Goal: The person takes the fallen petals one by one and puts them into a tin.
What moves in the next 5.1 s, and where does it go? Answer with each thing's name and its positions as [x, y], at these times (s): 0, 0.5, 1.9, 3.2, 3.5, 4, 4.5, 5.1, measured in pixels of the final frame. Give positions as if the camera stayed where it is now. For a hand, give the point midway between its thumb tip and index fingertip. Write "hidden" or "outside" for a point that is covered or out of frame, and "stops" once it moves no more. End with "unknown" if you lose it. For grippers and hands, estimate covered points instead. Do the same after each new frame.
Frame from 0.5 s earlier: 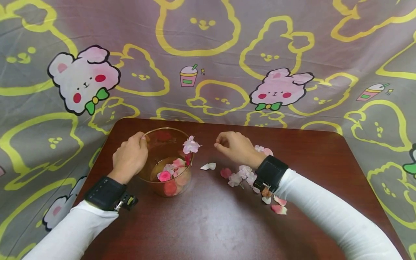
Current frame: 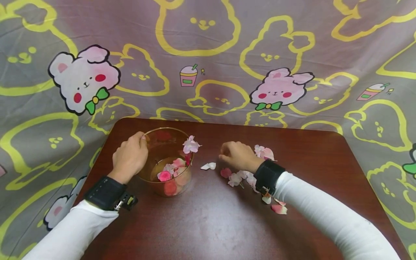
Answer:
pale pink blossom: [190, 145] [190, 145] [190, 145] [185, 148] [181, 160] stops
small deep pink petal: [226, 173] [226, 173] [220, 159] [199, 148] [194, 146] [187, 147] hidden hidden
right hand: [211, 155] [214, 164] [212, 159] [193, 148] [188, 146] [182, 148] [178, 147] [189, 147]

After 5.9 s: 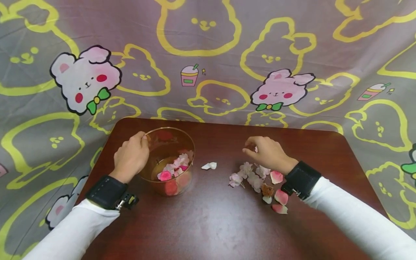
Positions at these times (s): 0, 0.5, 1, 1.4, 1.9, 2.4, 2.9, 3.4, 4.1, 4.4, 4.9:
pink and cream rose petal: [276, 177] [276, 177] [276, 177] [276, 177] [276, 176] [274, 164] [267, 161] [253, 156] [225, 155] [214, 151] [195, 148]
right hand: [234, 149] [255, 154] [267, 169] [265, 172] [265, 171] [264, 161] [254, 157] [243, 153] [217, 153] [207, 149] [189, 145]

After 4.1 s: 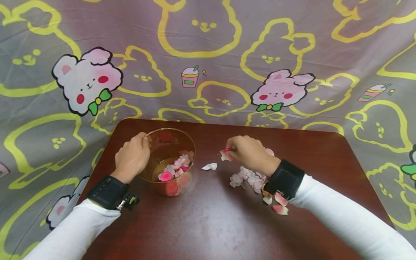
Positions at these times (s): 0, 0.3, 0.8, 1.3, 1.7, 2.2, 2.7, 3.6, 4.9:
pink and cream rose petal: [226, 155] [215, 151] [196, 148] [188, 152] hidden hidden hidden hidden hidden
pink and cream rose petal: [281, 199] [281, 199] [281, 199] [281, 199] [281, 199] [281, 199] [281, 199] [281, 199] [279, 185]
right hand: [218, 153] [207, 149] [190, 146] [181, 152] [181, 151] [198, 149] [228, 164] [266, 182] [269, 182]

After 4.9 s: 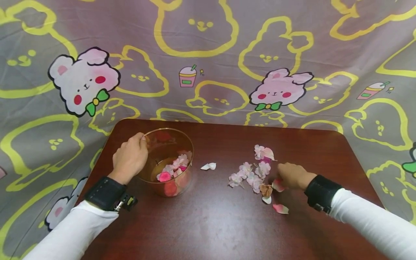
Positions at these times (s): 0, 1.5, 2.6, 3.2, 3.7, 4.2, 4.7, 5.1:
pink and cream rose petal: [278, 185] [220, 160] [186, 152] hidden hidden hidden hidden hidden
right hand: [268, 181] [213, 162] [177, 155] [199, 145] [231, 141] [249, 145] [259, 147] [258, 152]

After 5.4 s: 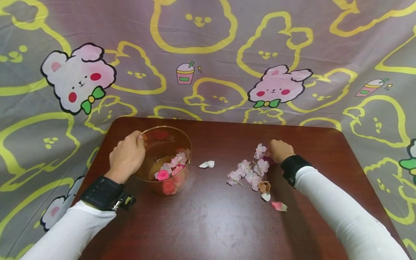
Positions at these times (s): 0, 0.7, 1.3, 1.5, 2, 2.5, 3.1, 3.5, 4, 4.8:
light pink and magenta petal: [268, 154] [271, 147] [271, 139] [268, 140] [260, 141] [245, 145] [218, 153] [195, 151] [176, 147] hidden
right hand: [257, 152] [264, 144] [259, 142] [257, 141] [248, 141] [233, 146] [209, 153] [190, 152] [172, 147] [170, 147]

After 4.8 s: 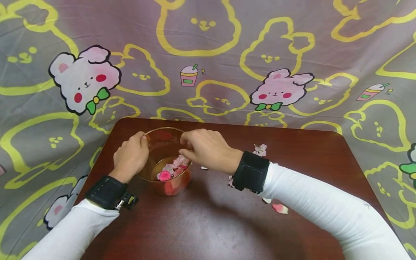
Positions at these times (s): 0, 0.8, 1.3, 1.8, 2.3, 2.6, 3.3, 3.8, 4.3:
white petal: [204, 168] [204, 168] [204, 168] [204, 168] [207, 166] [207, 166] [202, 146] [193, 132] [179, 143]
right hand: [174, 147] [193, 134] [202, 142] [203, 157] [201, 165] [202, 166] [197, 148] [186, 134] [174, 145]

